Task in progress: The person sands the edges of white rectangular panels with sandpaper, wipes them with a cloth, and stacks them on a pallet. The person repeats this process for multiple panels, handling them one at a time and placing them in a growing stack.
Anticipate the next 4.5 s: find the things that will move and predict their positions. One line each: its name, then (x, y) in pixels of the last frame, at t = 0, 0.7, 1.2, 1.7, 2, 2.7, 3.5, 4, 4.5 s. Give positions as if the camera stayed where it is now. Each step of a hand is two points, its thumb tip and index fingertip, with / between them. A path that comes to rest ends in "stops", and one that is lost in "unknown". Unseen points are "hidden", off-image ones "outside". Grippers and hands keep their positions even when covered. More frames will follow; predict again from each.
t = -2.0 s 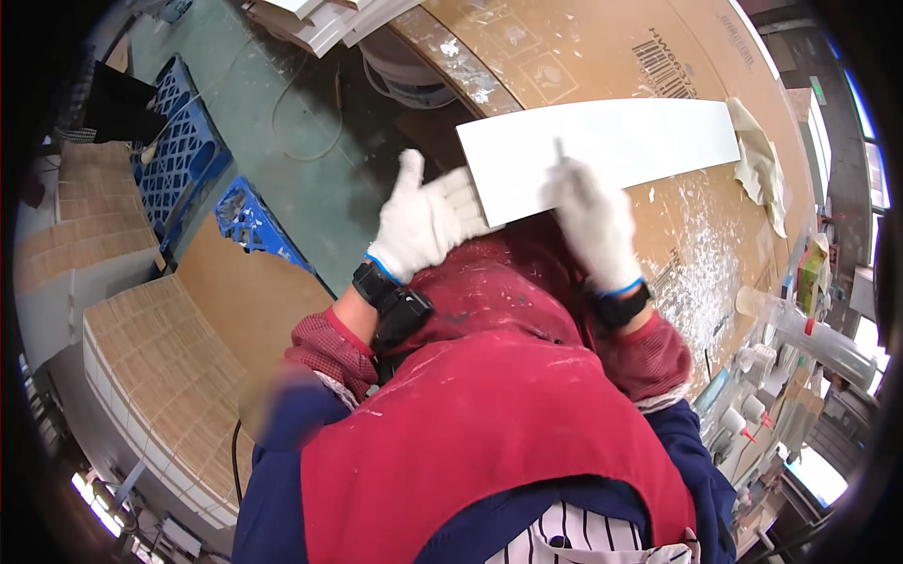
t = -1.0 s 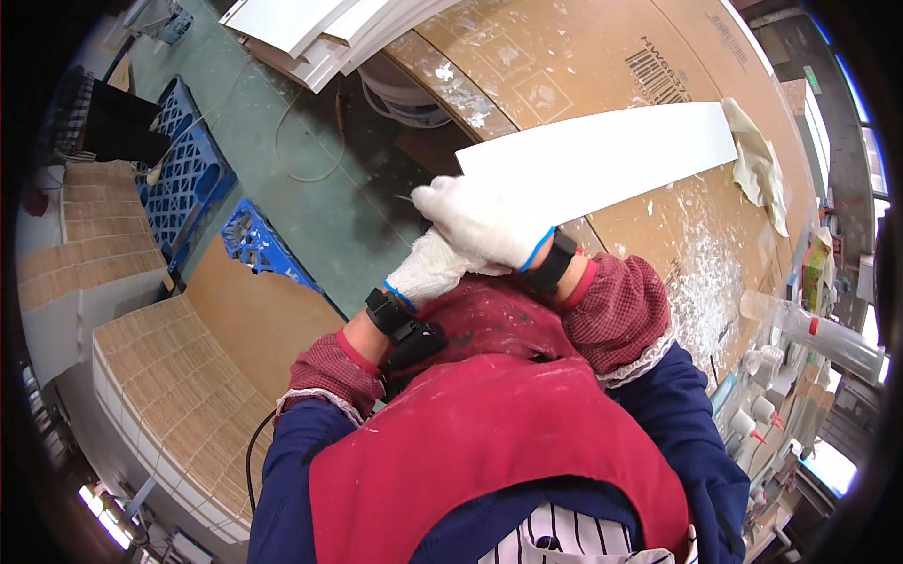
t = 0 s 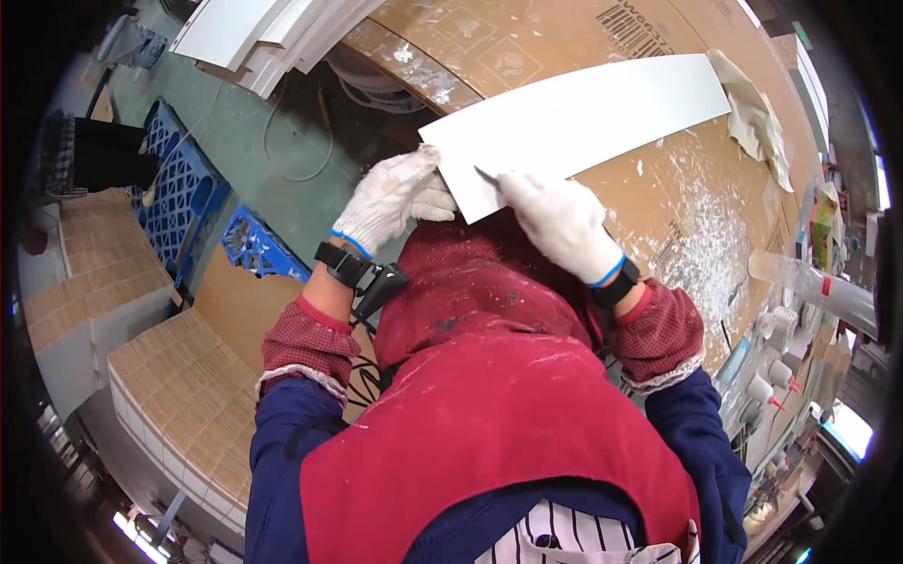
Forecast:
white rectangular panel: (581, 121) (578, 123) (575, 121) (571, 121) (571, 121) (570, 123) (574, 121) (598, 115) (612, 109)
thin metal scraper blade: (488, 178) hidden hidden hidden hidden hidden hidden hidden (707, 93)
left hand: (434, 152)/(449, 165) (449, 155)/(457, 172) (444, 155)/(459, 165) (469, 176)/(482, 190) (469, 176)/(480, 197) (474, 176)/(484, 193) (432, 160)/(458, 173) (430, 163)/(454, 171) (450, 226)/(452, 220)
right hand: (520, 208)/(505, 198) (524, 214)/(495, 200) (506, 200)/(491, 184) (515, 205)/(478, 200) (515, 209)/(476, 200) (510, 208)/(485, 193) (519, 230)/(493, 222) (508, 200)/(503, 189) (703, 104)/(704, 100)

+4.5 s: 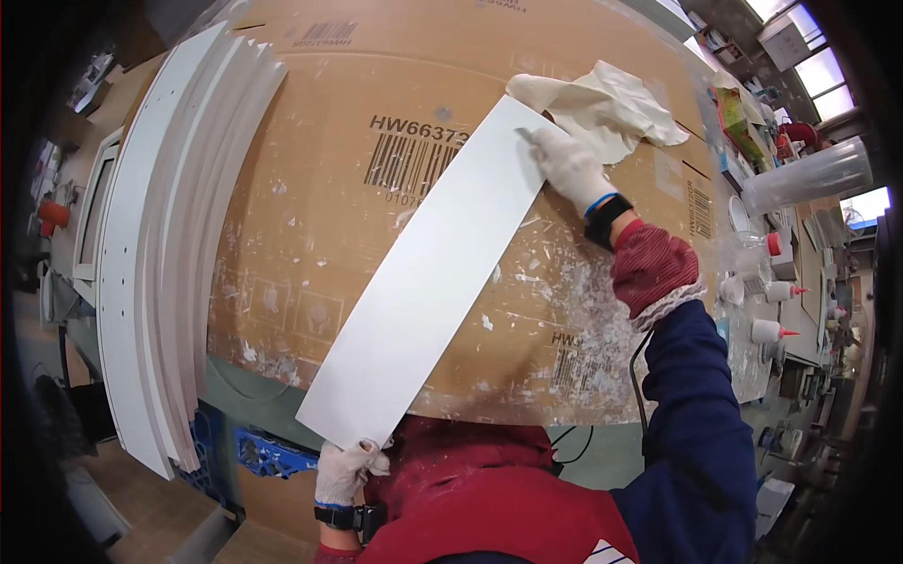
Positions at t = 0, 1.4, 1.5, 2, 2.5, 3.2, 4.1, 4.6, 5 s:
white rectangular panel: (437, 257) (458, 219) (457, 216) (453, 230) (440, 238) (387, 317) (396, 342) stops
thin metal scraper blade: (526, 137) (537, 113) (528, 128) (566, 138) (609, 152) hidden hidden hidden hidden
left hand: (373, 445)/(374, 434) (385, 457)/(384, 453) (380, 459)/(381, 454) (357, 460)/(360, 457) (338, 453)/(333, 437) (347, 449)/(356, 432) (328, 467)/(329, 462) (341, 493)/(341, 493) (441, 433)/(426, 397)
right hand: (532, 148)/(531, 141) (550, 131)/(555, 126) (543, 142)/(547, 136) (580, 139)/(584, 135) (559, 355)/(561, 327) (582, 339)/(593, 327) (575, 337)/(587, 323) (556, 435)/(576, 426) (537, 480)/(555, 477)

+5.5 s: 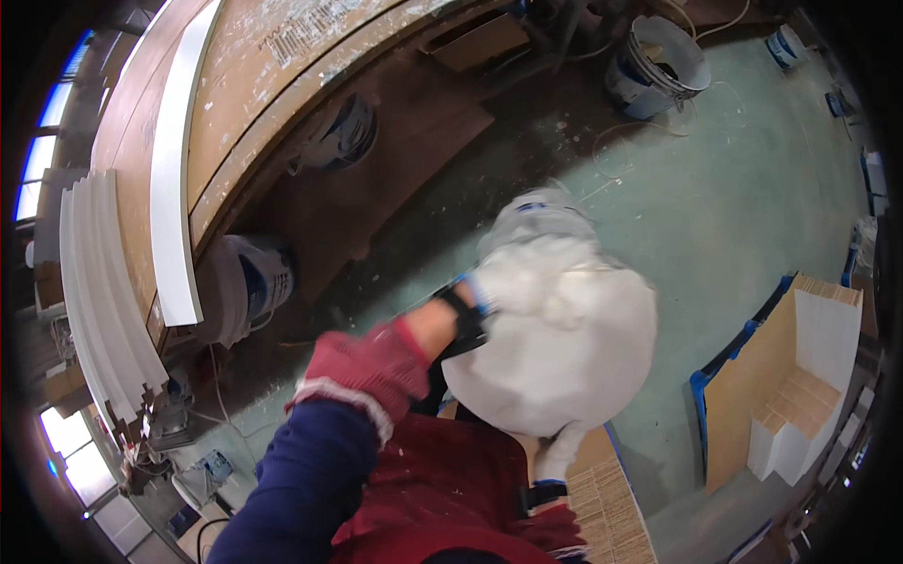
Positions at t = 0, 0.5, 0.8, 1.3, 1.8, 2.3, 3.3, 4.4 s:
white rectangular panel: (171, 155) (171, 155) (171, 155) (171, 155) (171, 155) hidden hidden (147, 196)
bucket stool with round white cushion: (553, 331) (624, 244) (644, 237) (639, 206) stops
small blue sanding block: hidden hidden hidden hidden hidden hidden (423, 282) (237, 269)
left hand: (574, 323)/(590, 258) (621, 222)/(624, 154) (607, 253)/(607, 192) (423, 370)/(420, 364) (406, 414)/(409, 407) (437, 413)/(439, 404) (403, 400)/(407, 391) (210, 315)/(232, 314)
right hand: (585, 416)/(584, 403) (610, 333)/(591, 325) (660, 321)/(642, 316) (609, 345)/(605, 353) (466, 298)/(477, 291) (440, 227)/(441, 217) (428, 284)/(419, 273) (238, 282)/(230, 265)

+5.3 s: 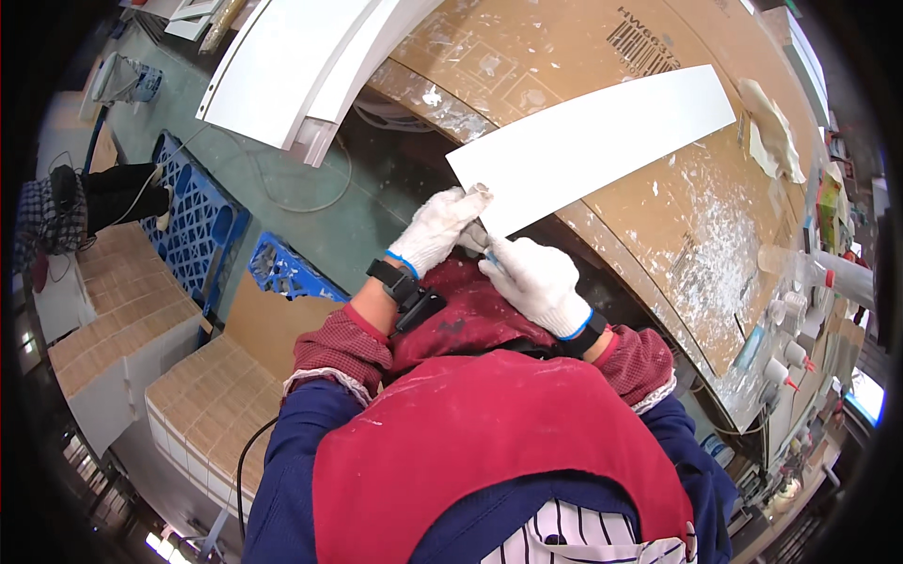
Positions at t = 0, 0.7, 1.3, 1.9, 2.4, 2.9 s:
white rectangular panel: (600, 138) (602, 138) (585, 119) (588, 125) (583, 131) (575, 144)
small blue sanding block: (491, 258) (521, 268) (753, 181) (738, 152) (740, 149) (753, 146)
left hand: (484, 193)/(489, 208) (483, 196)/(494, 196) (373, 162)/(384, 178) (367, 162)/(373, 187) (360, 167)/(365, 187) (344, 179)/(357, 197)
right hand: (486, 270)/(492, 239) (510, 276)/(517, 253) (733, 183)/(734, 178) (725, 154)/(724, 150) (722, 155)/(725, 148) (743, 157)/(745, 152)

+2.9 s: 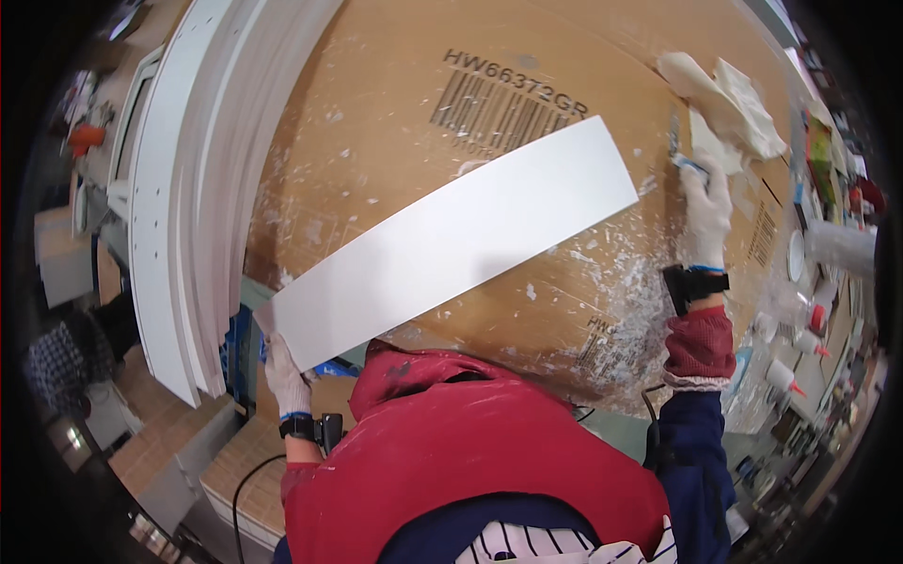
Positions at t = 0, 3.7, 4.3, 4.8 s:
white rectangular panel: (459, 237) (392, 284) (366, 300) (350, 307)
cream wiping cloth: (727, 110) (381, 253) (427, 180) (319, 280)
small blue sanding block: (689, 165) (716, 174) stops
left hand: (271, 336)/(290, 340) (309, 336)/(329, 314) (351, 357)/(302, 332) (338, 361)/(339, 326)
right hand: (687, 169)/(691, 157) (389, 261)/(354, 243) (466, 160)/(449, 129) (339, 260)/(354, 241)

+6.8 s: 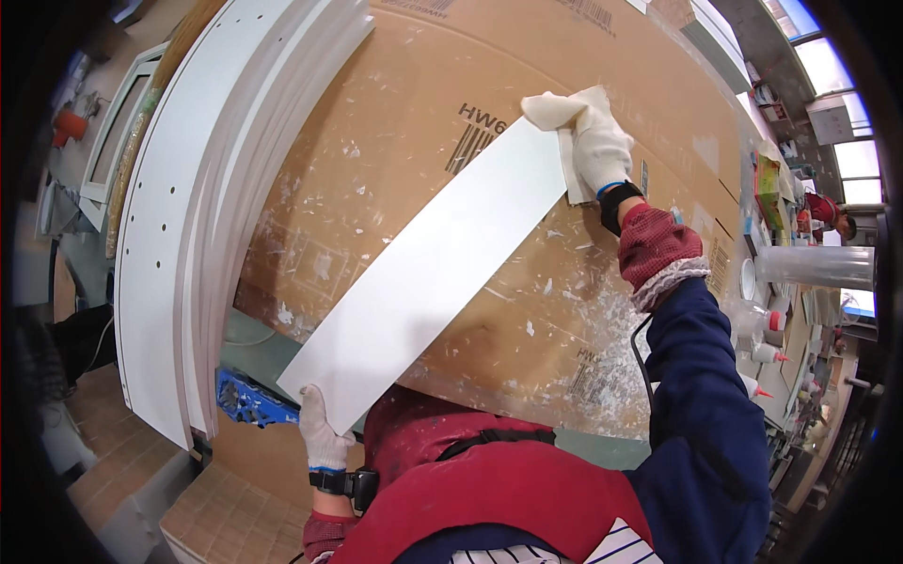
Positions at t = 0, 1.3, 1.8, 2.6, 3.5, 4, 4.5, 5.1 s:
white rectangular panel: (437, 261) (441, 245) (413, 292) (431, 251) (465, 253) (456, 276) (473, 218) (469, 251)
thin metal scraper blade: (645, 178) (645, 178) (645, 178) (645, 178) (645, 178) (645, 178) (645, 178) (630, 159)
cream wiping cloth: (576, 130) (323, 409) (332, 435) (559, 224) (425, 399) (579, 332) (708, 175) (684, 159)
left hand: (304, 385)/(321, 375) (347, 395)/(352, 362) (325, 405)/(341, 361) (321, 380)/(354, 353) (396, 349)/(410, 366) (423, 386)/(423, 398) (396, 386)/(394, 383) (400, 371)/(406, 391)
right hand: (573, 130)/(576, 117) (354, 412)/(351, 399) (371, 430)/(358, 412) (563, 181)/(549, 170) (432, 387)/(411, 367) (600, 337)/(598, 295) (711, 197)/(711, 194) (631, 165)/(638, 168)

